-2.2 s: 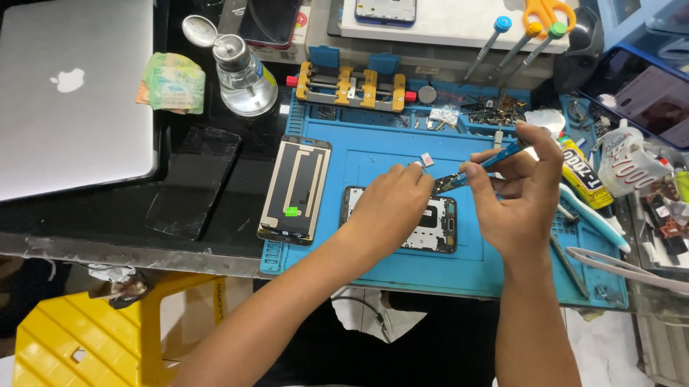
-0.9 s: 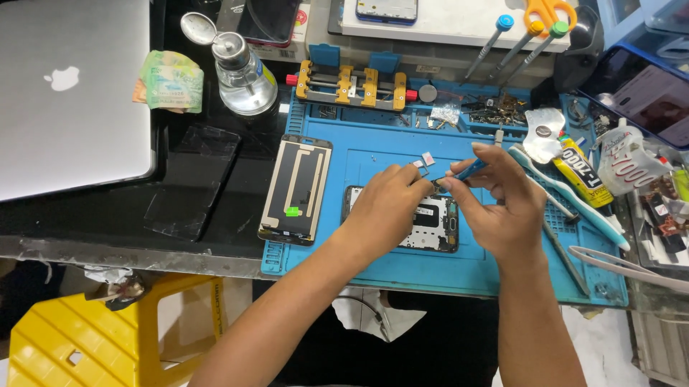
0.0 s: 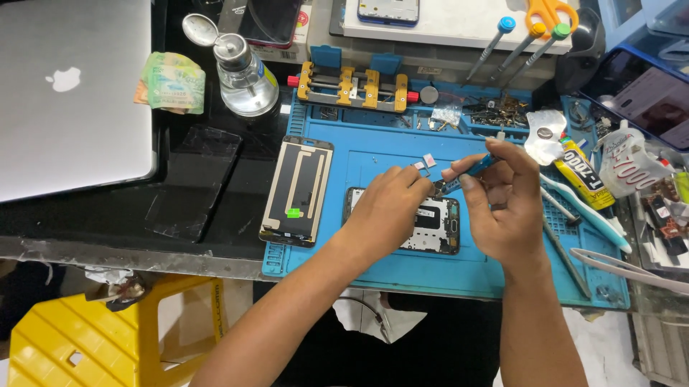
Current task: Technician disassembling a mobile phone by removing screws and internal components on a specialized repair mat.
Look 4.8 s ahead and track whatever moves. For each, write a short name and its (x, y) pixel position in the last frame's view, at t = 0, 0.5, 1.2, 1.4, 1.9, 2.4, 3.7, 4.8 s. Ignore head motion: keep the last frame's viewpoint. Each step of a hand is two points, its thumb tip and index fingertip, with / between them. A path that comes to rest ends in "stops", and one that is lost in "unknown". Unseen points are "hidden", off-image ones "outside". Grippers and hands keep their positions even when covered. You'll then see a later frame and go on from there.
blue precision screwdriver: (474, 169) (500, 166) (505, 165) (506, 164) (509, 164) (510, 164) (493, 171) (489, 182)
left hand: (408, 197)/(425, 191) (427, 194)/(433, 195) (428, 195)/(429, 198) (431, 194)/(430, 199) (378, 171)/(407, 166) (364, 151)/(368, 156) (403, 245)/(396, 239) (400, 243)/(396, 236)
right hand: (467, 179)/(492, 139) (506, 161)/(543, 133) (517, 157)/(558, 130) (519, 157)/(558, 129) (521, 155)/(562, 128) (521, 156)/(564, 127) (482, 163)/(514, 137) (487, 169)/(506, 156)

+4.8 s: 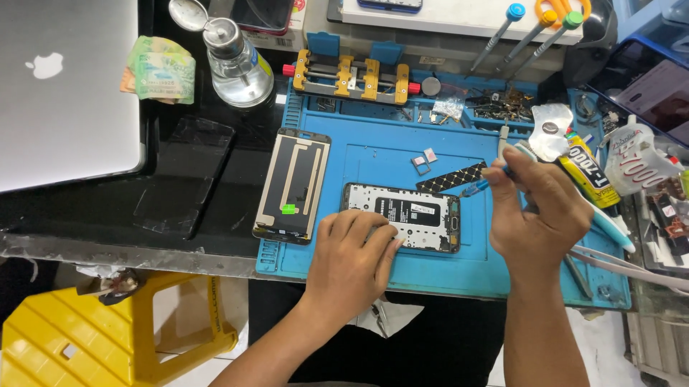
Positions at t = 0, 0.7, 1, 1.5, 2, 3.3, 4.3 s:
right hand: (490, 165)/(511, 152) (500, 166)/(516, 150) (495, 167)/(514, 149) (504, 162)/(512, 143) (494, 165)/(511, 143) (489, 171)/(512, 140) (499, 167)/(513, 137)

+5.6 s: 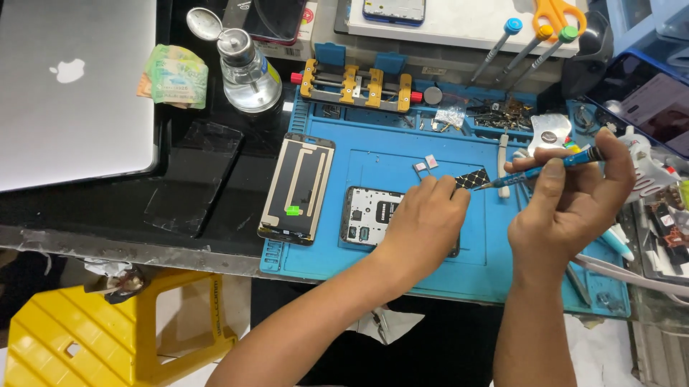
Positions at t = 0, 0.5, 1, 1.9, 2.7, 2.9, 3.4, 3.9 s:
blue precision screwdriver: (540, 171) (546, 172) (549, 172) (531, 173) (491, 173) (461, 166) (420, 166) (419, 166)
left hand: (432, 213)/(451, 212) (445, 198)/(453, 204) (384, 168)/(413, 164) (368, 150)/(371, 154) (365, 190)/(380, 198) (364, 189)/(383, 191) (363, 259)/(360, 197) (357, 258)/(361, 194)
right hand: (558, 163)/(594, 138) (567, 163)/(606, 138) (573, 162)/(614, 140) (547, 160)/(587, 140) (504, 160)/(535, 140) (467, 155)/(496, 129) (415, 162)/(442, 134) (419, 160)/(441, 128)

